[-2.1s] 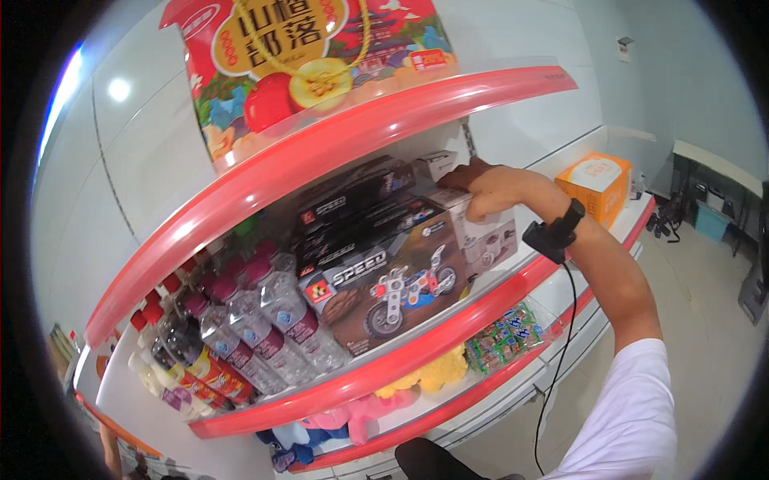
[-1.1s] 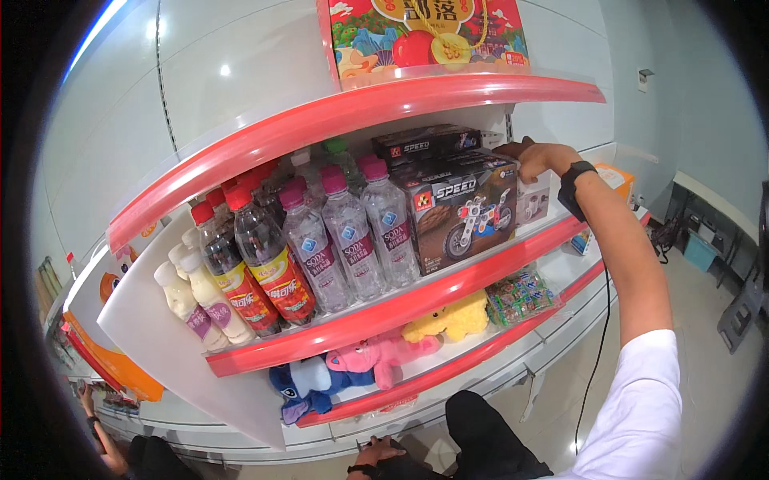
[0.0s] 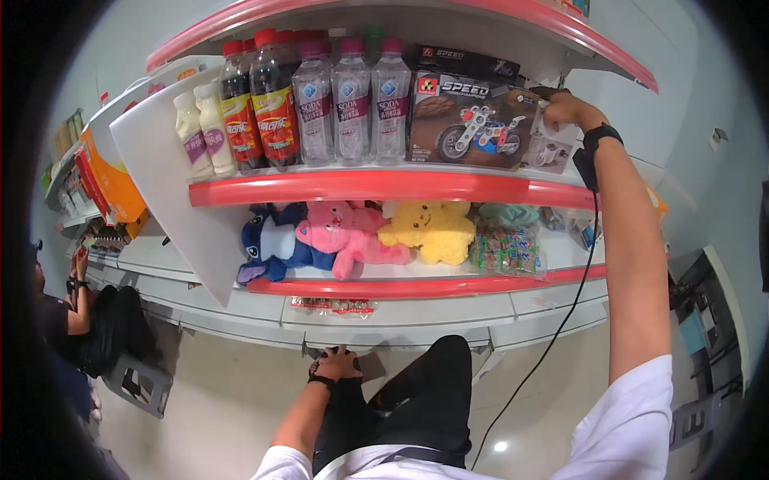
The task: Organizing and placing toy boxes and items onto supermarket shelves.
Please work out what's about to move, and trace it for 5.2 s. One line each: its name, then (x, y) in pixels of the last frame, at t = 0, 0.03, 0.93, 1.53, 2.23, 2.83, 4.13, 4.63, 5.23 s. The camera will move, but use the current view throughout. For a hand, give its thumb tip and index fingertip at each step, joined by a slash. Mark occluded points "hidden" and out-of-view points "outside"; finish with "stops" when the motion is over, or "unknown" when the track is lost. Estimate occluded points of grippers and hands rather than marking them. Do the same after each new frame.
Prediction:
brown SPEED motorcycle toy box: (471, 122) (471, 122) (471, 122) (462, 121) (480, 176) (461, 219) (383, 343) (393, 343) (396, 349)
clear bag of green candies: (505, 252) (505, 252) (505, 252) (505, 252) (505, 252) (505, 252) (505, 252) (502, 245) (474, 312)
left hand: (364, 372)/(356, 353) (360, 374)/(353, 354) (346, 378)/(340, 356) (342, 374)/(337, 354) (400, 240)/(391, 204) (414, 243)/(410, 216) (355, 362)/(357, 354) (359, 360)/(361, 349) (362, 360)/(364, 350)
right hand: (558, 124)/(557, 119) (557, 123)/(555, 118) (549, 123)/(538, 107) (483, 130)/(474, 76) (511, 224)/(509, 193) (491, 266)/(500, 235) (471, 312)/(481, 292) (525, 261)/(509, 237) (511, 308)/(497, 296)

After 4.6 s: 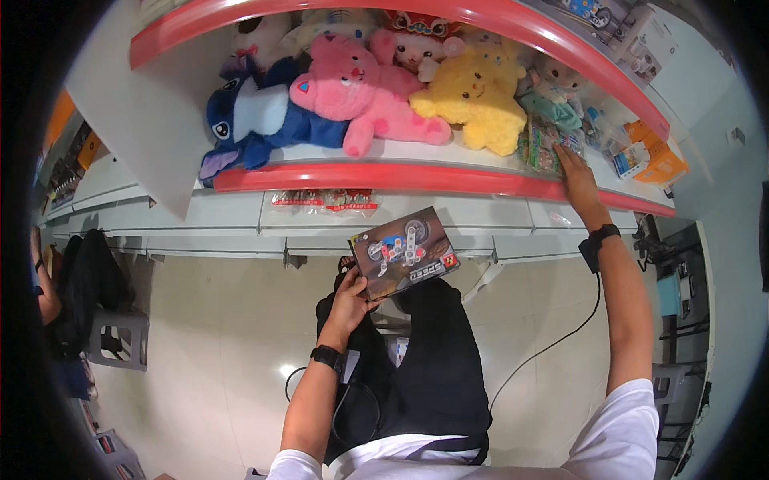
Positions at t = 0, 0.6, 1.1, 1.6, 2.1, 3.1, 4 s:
brown SPEED motorcycle toy box: (404, 252) (409, 259) (414, 271) (413, 274) (411, 281) (411, 273) (407, 260)
clear bag of green candies: (548, 149) (533, 223) (434, 225) (413, 196) (413, 199) (407, 203) (407, 203)
clear bag of green candies: hidden (544, 150) (544, 150) (544, 150) (544, 150) (534, 148) (541, 201)
right hand: (568, 173)/(557, 142) (571, 225)/(561, 208) (463, 219)/(448, 206) (422, 215)/(430, 200) (402, 219)/(417, 187) (545, 162)/(545, 136) (570, 206)/(569, 196)

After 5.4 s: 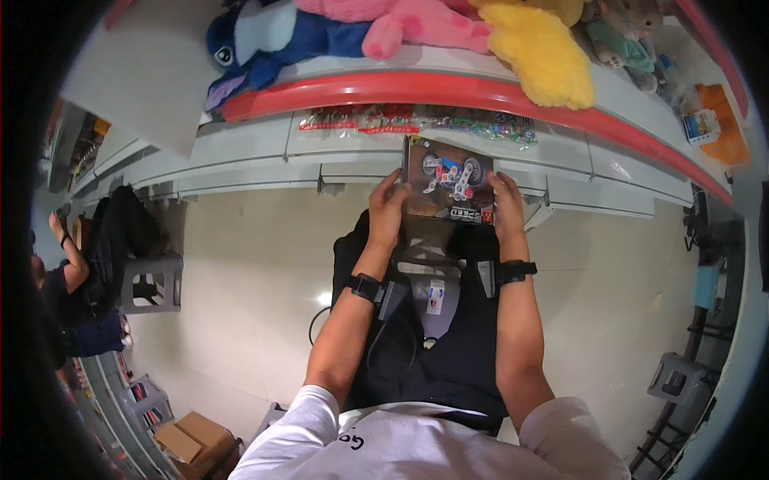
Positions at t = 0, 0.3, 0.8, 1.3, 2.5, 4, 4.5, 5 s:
brown SPEED motorcycle toy box: (449, 181) (462, 169) (476, 167) (468, 185) (473, 198) (457, 213) stops
clear bag of toy parts: hidden hidden hidden hidden (406, 194) (403, 247) stops
left hand: (407, 185)/(403, 171) (407, 169)/(412, 159) (402, 167)/(404, 153) (409, 183)/(408, 175) (388, 177)/(388, 173) (413, 193)/(425, 193) (398, 178)/(424, 183) (392, 172)/(426, 181)
right hand: (493, 172)/(497, 170) (517, 180)/(505, 180) (528, 181)/(521, 180) (522, 195)/(513, 189) (524, 206)/(518, 204) (507, 201)/(501, 205) (509, 198)/(505, 207) (511, 200)/(507, 213)

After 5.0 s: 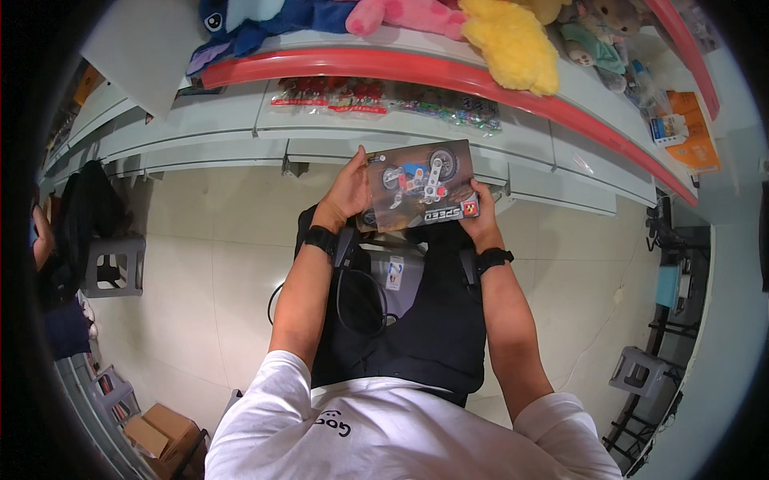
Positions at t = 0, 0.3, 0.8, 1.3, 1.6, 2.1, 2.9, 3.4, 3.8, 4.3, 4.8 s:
brown SPEED motorcycle toy box: (421, 185) (425, 185) (424, 185) (422, 190) (423, 192) (425, 192) (437, 175) stops
clear bag of toy parts: (367, 217) (370, 218) (370, 216) hidden hidden hidden (378, 192) (374, 192) stops
white illustrated instruction sheets: hidden hidden hidden hidden hidden hidden hidden (375, 157) (365, 156) (368, 157) (356, 156)
left hand: (360, 143)/(391, 154) (369, 151)/(389, 154) (372, 148)/(391, 149) (372, 150)/(393, 157) (374, 157)/(393, 162) (380, 162)/(394, 162) (378, 165)/(387, 143) (379, 158)/(374, 144) (361, 148)/(348, 135) (381, 159)/(373, 139) (362, 151)/(341, 133)
right hand: (473, 177)/(469, 189) (476, 177)/(474, 188) (476, 177)/(469, 181) (475, 179)/(470, 192) (475, 182)/(467, 188) (477, 181)/(470, 192) (490, 178)/(482, 183) stops

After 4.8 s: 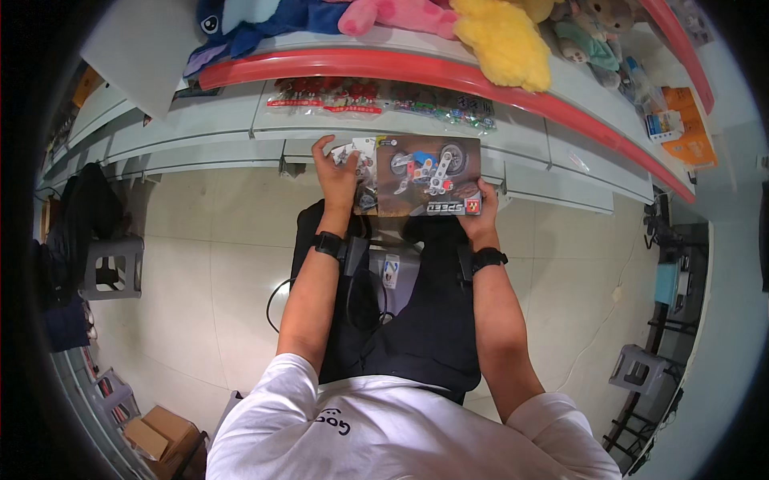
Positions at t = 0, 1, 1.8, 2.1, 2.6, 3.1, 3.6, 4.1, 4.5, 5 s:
brown SPEED motorcycle toy box: (428, 175) (441, 168) (417, 166) (456, 147) (470, 168) (567, 189) (588, 91) (596, 98) stops
white illustrated instruction sheets: (352, 155) (365, 138) (334, 128) (355, 135) (393, 163) (464, 220) (483, 143) (469, 176) (440, 206) (470, 269)
folded white instruction leaflet: hidden (382, 151) (357, 142) (372, 150) (388, 195) (447, 255) (481, 201) (478, 261) (442, 261) (393, 279)
left hand: (358, 150)/(337, 132) (355, 151)/(353, 137) (333, 146)/(331, 136) (346, 149)/(342, 139) (377, 174)/(380, 150) (443, 210)/(453, 183) (447, 153)/(435, 99) (405, 205)/(362, 129) (398, 223)/(383, 166) (397, 273)/(408, 231)
right hand: (481, 178)/(468, 173) (490, 178)/(483, 180) (452, 182)/(447, 183) (480, 174)/(471, 172) (498, 206)/(490, 198) (583, 242)/(575, 234) (620, 118)/(610, 109) (563, 162)/(545, 148) (474, 228)/(474, 194) (495, 236)/(494, 227)

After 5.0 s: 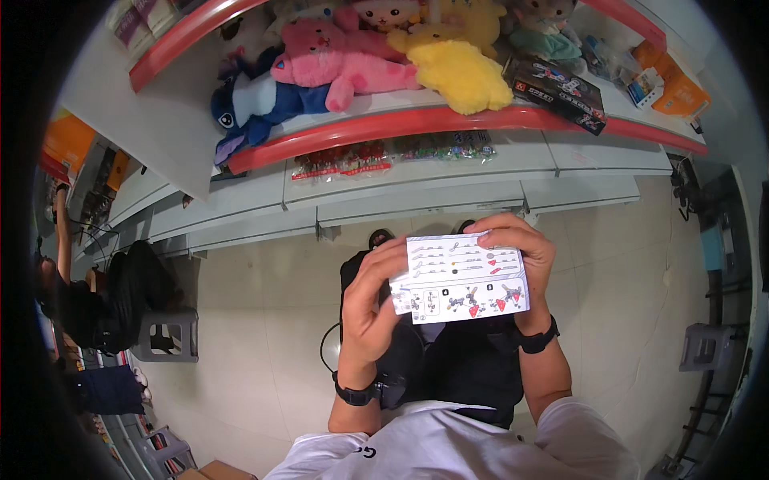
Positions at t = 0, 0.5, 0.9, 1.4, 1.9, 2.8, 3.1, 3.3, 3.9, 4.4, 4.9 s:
white illustrated instruction sheets: (466, 278) (455, 278) (414, 241) (454, 263) (455, 266) (469, 258) (485, 239) (545, 277) (522, 258) (483, 242) (478, 244)
folded white instruction leaflet: (402, 296) hidden hidden hidden hidden (425, 302) (437, 283) (444, 283) (473, 335) stops
left hand: (406, 292)/(407, 257) (440, 314)/(424, 269) (393, 262)/(391, 245) (433, 271)/(437, 263) (433, 277)/(437, 268) (430, 278)/(435, 261) (412, 277)/(427, 268) (421, 275)/(432, 264) (479, 306)/(470, 301) (460, 291)/(458, 295) (457, 303)/(457, 293)
right hand: (484, 246)/(480, 238) (472, 265)/(476, 238) (468, 288)/(475, 229) (483, 263)/(489, 257) (485, 265)/(490, 262) (494, 246)/(482, 243) (508, 244)/(502, 231) (542, 236)/(519, 221) (521, 235)/(475, 239) (529, 237)/(504, 219) (509, 257)/(525, 215)

